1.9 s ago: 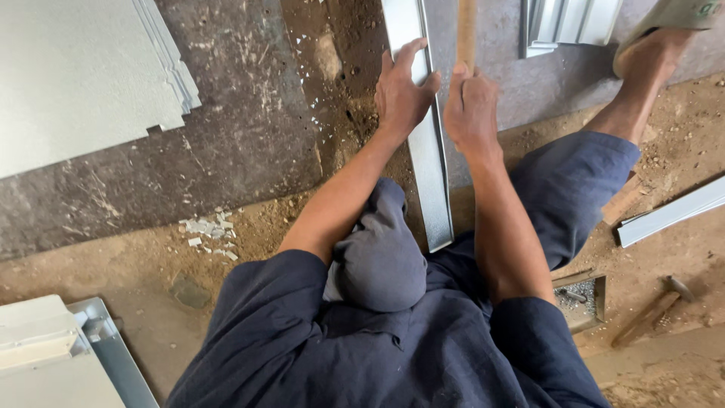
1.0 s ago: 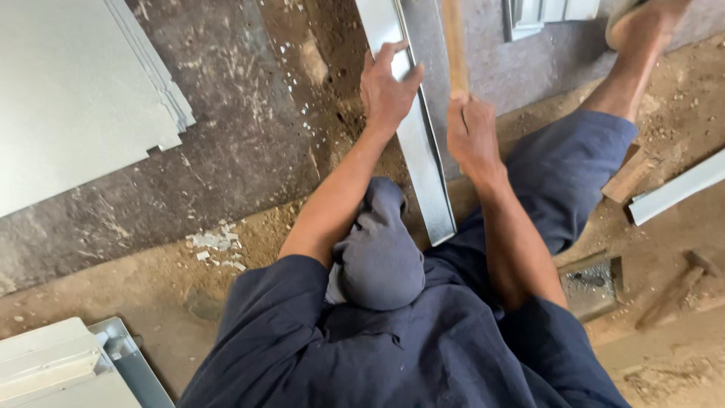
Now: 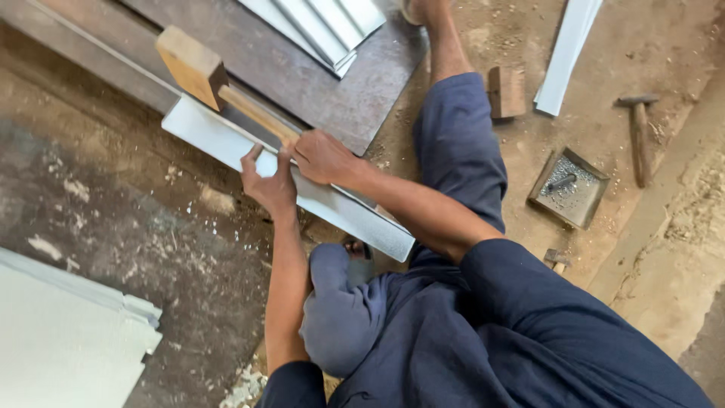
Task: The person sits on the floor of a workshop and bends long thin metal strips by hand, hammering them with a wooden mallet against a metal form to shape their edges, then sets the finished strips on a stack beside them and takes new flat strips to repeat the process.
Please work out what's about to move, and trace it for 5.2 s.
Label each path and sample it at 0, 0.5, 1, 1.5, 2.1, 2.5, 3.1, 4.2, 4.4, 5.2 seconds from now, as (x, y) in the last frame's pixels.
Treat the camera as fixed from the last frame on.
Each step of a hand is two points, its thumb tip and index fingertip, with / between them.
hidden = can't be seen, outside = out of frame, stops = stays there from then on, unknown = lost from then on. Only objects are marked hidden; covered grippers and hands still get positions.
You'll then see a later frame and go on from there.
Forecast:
wooden mallet: (221, 91) (248, 107) (246, 112) (279, 102) (268, 107) (253, 113) (263, 106) (278, 141) (286, 137) (272, 129)
long thin metal strip: (289, 179) (289, 177) (288, 174) (302, 173) (303, 172) (304, 174) (304, 172) (269, 169) (261, 168) (284, 178)
left hand: (282, 150)/(260, 145) (280, 146)/(258, 140) (284, 146)/(256, 138) (285, 141)/(257, 133) (284, 141)/(256, 133) (284, 141)/(256, 132) (284, 138)/(256, 131) (262, 168)/(238, 163) (255, 165)/(234, 160) (252, 165)/(231, 158)
right hand: (293, 151)/(304, 157) (303, 160)/(323, 172) (308, 161)/(323, 169) (306, 130)/(318, 154) (284, 129)/(302, 141) (275, 139)/(293, 143) (288, 132)/(303, 139) (339, 184)/(352, 191) (343, 187)/(344, 185) (301, 158)/(311, 162)

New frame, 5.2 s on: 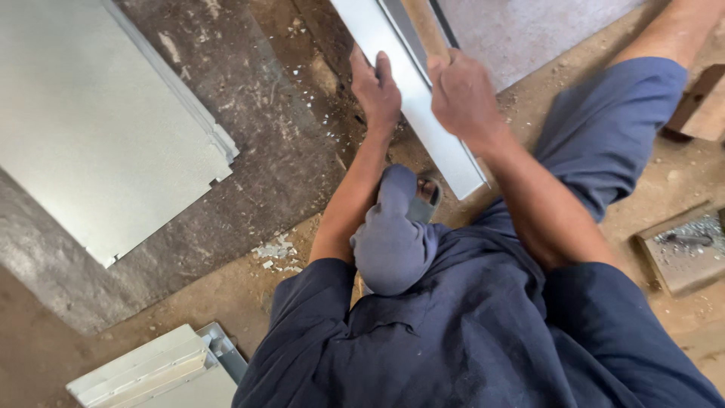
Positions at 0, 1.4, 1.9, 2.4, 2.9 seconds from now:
wooden mallet: (423, 23) (435, 70) (449, 96) (468, 84) (467, 80)
long thin metal strip: (402, 85) (380, 52) (383, 52) (372, 43) (402, 83)
left hand: (379, 54)/(362, 37) (377, 56)/(361, 38) (378, 55)/(363, 36) (358, 22)/(321, 9) (371, 48)/(359, 42)
right hand: (435, 71)/(442, 81) (471, 148)/(473, 156) (485, 174)/(487, 175) (491, 160)/(496, 173) (471, 120)/(476, 132)

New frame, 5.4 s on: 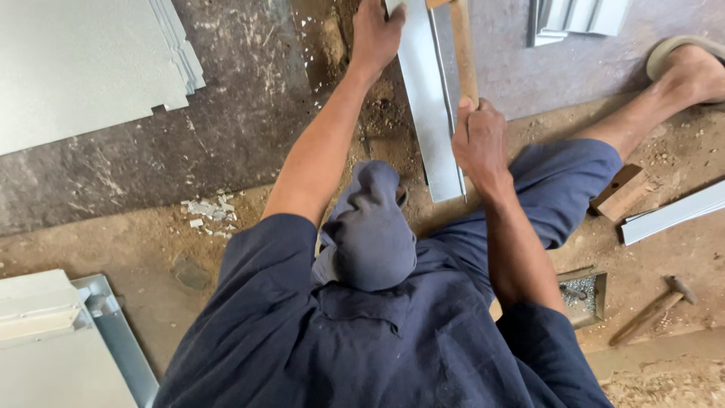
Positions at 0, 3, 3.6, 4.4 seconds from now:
wooden mallet: (461, 28) (471, 42) (460, 4) (510, 74)
left hand: (405, 2)/outside (415, 56)/(400, 1) (415, 59)/outside (427, 98)/(410, 20)
right hand: (463, 100)/(464, 119) (472, 80)/(471, 94) (461, 32)/(463, 57) (490, 151)/(475, 173)

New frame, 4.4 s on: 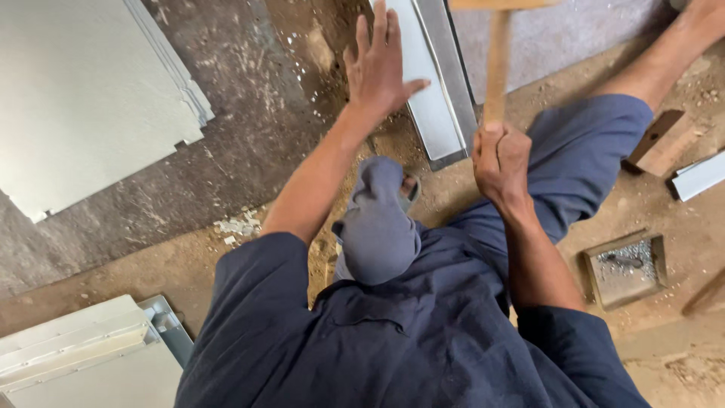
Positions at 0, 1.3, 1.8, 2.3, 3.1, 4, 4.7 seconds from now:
wooden mallet: (498, 40) (519, 118) (495, 108) (477, 82) (465, 35) (526, 79) (526, 79)
long thin metal strip: (418, 57) hidden (438, 102) (436, 94) (422, 60) outside (450, 27)
right hand: (492, 124)/(481, 150) (501, 185)/(498, 197) (498, 184)/(498, 197) (482, 145)/(482, 154) (465, 79)/(462, 89) (446, 93)/(460, 97) (471, 128)/(469, 132)

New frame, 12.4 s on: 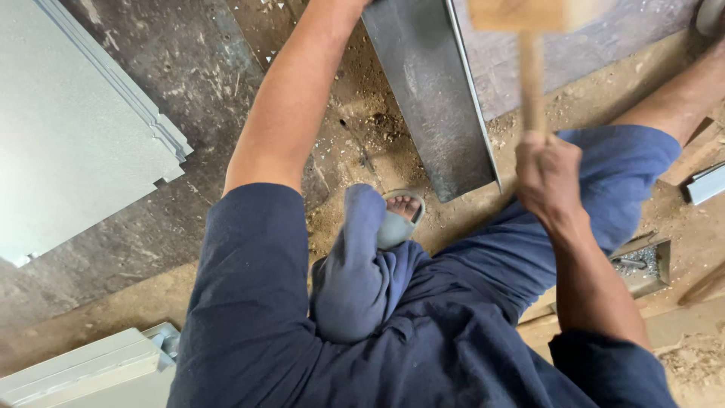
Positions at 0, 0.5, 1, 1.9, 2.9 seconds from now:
wooden mallet: (529, 40) (570, 139) (495, 112) (610, 26) outside
long thin metal strip: hidden hidden (458, 61) (463, 53) (450, 16)
right hand: (535, 141)/(525, 167) (536, 189)/(528, 199) (516, 190)/(527, 209) (538, 95)/(520, 121) (487, 22)/(501, 59)

